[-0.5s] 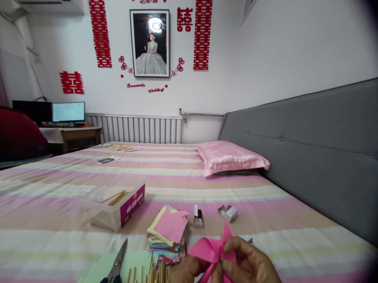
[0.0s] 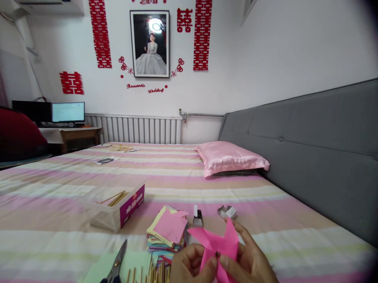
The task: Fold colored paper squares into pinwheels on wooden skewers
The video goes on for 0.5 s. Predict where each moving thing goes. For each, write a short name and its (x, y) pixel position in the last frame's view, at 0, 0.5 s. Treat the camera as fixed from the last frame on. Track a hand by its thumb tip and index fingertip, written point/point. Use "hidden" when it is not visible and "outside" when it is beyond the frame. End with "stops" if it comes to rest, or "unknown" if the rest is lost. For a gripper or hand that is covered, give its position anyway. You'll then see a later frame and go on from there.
right hand: (224, 253)/(225, 222) (217, 255)/(217, 258)

